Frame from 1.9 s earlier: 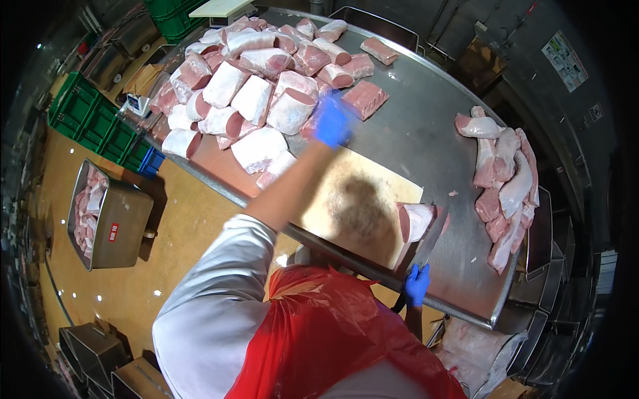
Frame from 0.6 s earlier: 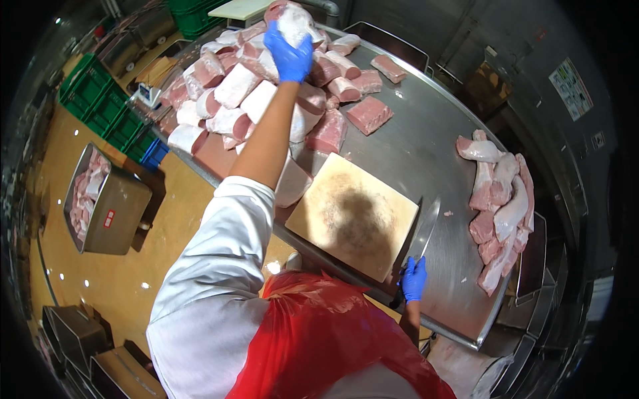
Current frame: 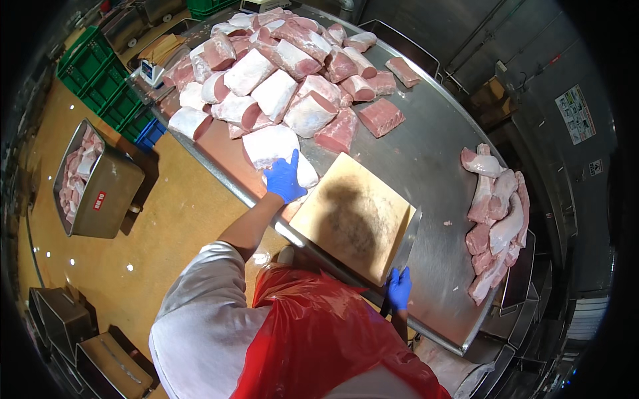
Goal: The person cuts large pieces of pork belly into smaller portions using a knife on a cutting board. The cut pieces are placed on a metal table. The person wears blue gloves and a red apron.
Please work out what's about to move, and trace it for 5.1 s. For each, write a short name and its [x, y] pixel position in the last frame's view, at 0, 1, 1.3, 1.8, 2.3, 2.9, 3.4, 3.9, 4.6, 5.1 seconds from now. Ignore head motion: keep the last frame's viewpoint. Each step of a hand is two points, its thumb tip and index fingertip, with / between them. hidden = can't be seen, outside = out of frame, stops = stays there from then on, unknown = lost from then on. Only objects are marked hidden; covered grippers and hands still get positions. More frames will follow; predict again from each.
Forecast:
large knife with black handle: [404, 249] [396, 256] [404, 258] [430, 301] [442, 339] [440, 346] [444, 312] [406, 297] [372, 219] [367, 217]
short pork chunk with white fat: [299, 175] [282, 123] [226, 15] hidden hidden hidden hidden hidden hidden hidden
long pork slab with white fat: [507, 224] [507, 224] [507, 224] [507, 224] [511, 225] [497, 228] [432, 237] [370, 233] [381, 234] [385, 233]
left hand: [304, 191]/[294, 151] [263, 120]/[271, 116] [263, 47]/[269, 47] [419, 238]/[418, 232] [496, 240]/[498, 212] [486, 230]/[480, 226] [433, 235]/[442, 217] [322, 170]/[318, 142] [349, 237]/[363, 201] [350, 231]/[360, 206]
right hand: [395, 269]/[395, 272] [385, 272]/[385, 274] [392, 276]/[390, 279] [417, 312]/[416, 313] [430, 347]/[428, 348] [430, 350]/[427, 351] [433, 320]/[430, 322] [389, 313]/[390, 314] [358, 247]/[366, 239] [357, 249]/[360, 242]

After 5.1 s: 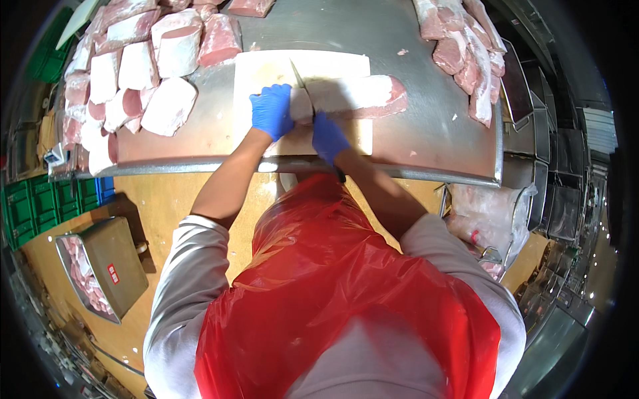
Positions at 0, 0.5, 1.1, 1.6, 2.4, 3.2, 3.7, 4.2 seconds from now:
large knife with black handle: [305, 95] [386, 130] [405, 140] [356, 121] [304, 100] [300, 95] [309, 106] [296, 110]
long pork slab with white fat: [332, 98] [362, 99] [339, 87] [302, 105] [302, 105] [308, 99] [302, 107] [305, 102]
left hand: [294, 120]/[286, 90] [237, 61]/[219, 32] [326, 103]/[330, 67] [234, 123]/[209, 105] [244, 124]/[230, 107] [279, 140]/[264, 92] [252, 146]/[242, 119] [278, 143]/[261, 106]
right hand: [317, 131]/[316, 122] [380, 165]/[386, 166] [401, 167]/[405, 166] [368, 160]/[373, 154] [322, 135]/[323, 125] [319, 133]/[320, 124] [332, 143]/[332, 129] [323, 145]/[324, 134]

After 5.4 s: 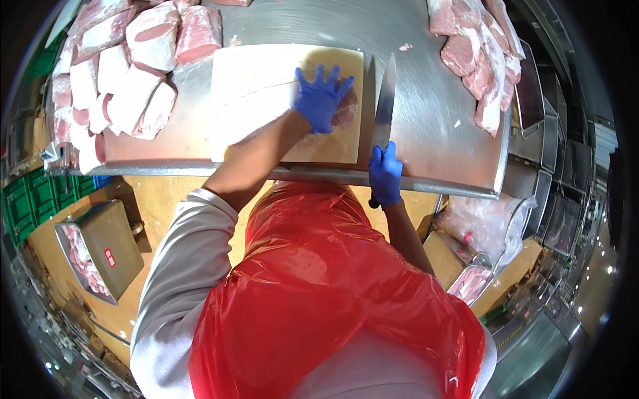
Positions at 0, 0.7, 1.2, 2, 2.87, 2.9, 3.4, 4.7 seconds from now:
large knife with black handle: [383, 120] [332, 123] [293, 114] [299, 131] [355, 180] [356, 172] [367, 131] [376, 106]
long pork slab with white fat: [290, 108] [289, 111] [289, 114] [297, 108] [310, 101] stops
rectangular pink and white pork portion: hidden hidden hidden hidden [206, 119] [204, 126] [44, 62] hidden
left hand: [334, 121]/[353, 81] [254, 139]/[227, 102] [228, 146]/[217, 119] [283, 132]/[265, 83] [201, 113]/[221, 95] [192, 116]/[219, 102] [48, 69]/[53, 58] [62, 54]/[78, 36]
right hand: [376, 147]/[379, 150] [338, 162]/[343, 156] [306, 164]/[311, 148] [310, 174]/[315, 158] [364, 212]/[369, 203] [364, 209]/[370, 201] [369, 165]/[372, 165] [375, 137]/[381, 139]

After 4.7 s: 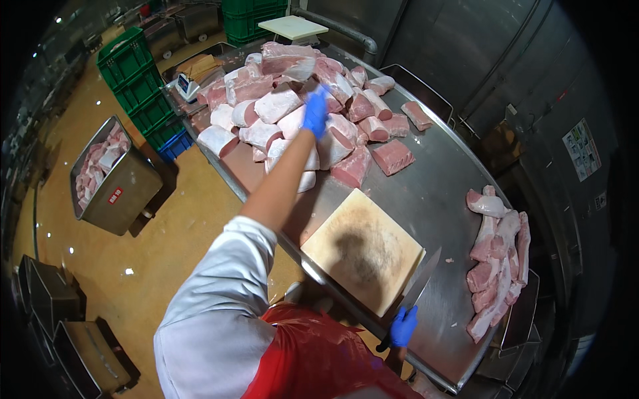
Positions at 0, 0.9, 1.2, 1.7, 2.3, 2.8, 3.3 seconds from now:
large knife with black handle: [415, 289] [440, 380] [430, 398] outside [461, 318] [422, 295] [387, 243]
long pork slab with white fat: [494, 301] [494, 301] [487, 304] [488, 302] [465, 285] [384, 259] [394, 261]
left hand: [321, 83]/[329, 86] [472, 313]/[474, 295] [477, 317]/[469, 311] [479, 326]/[477, 323] [467, 285]/[466, 283] [339, 197]/[337, 187] [358, 268]/[374, 227]
right hand: [403, 308]/[405, 311] [425, 385]/[423, 387] [420, 398]/outside outside [453, 325]/[451, 318] [407, 311]/[407, 313] [373, 274]/[380, 268]

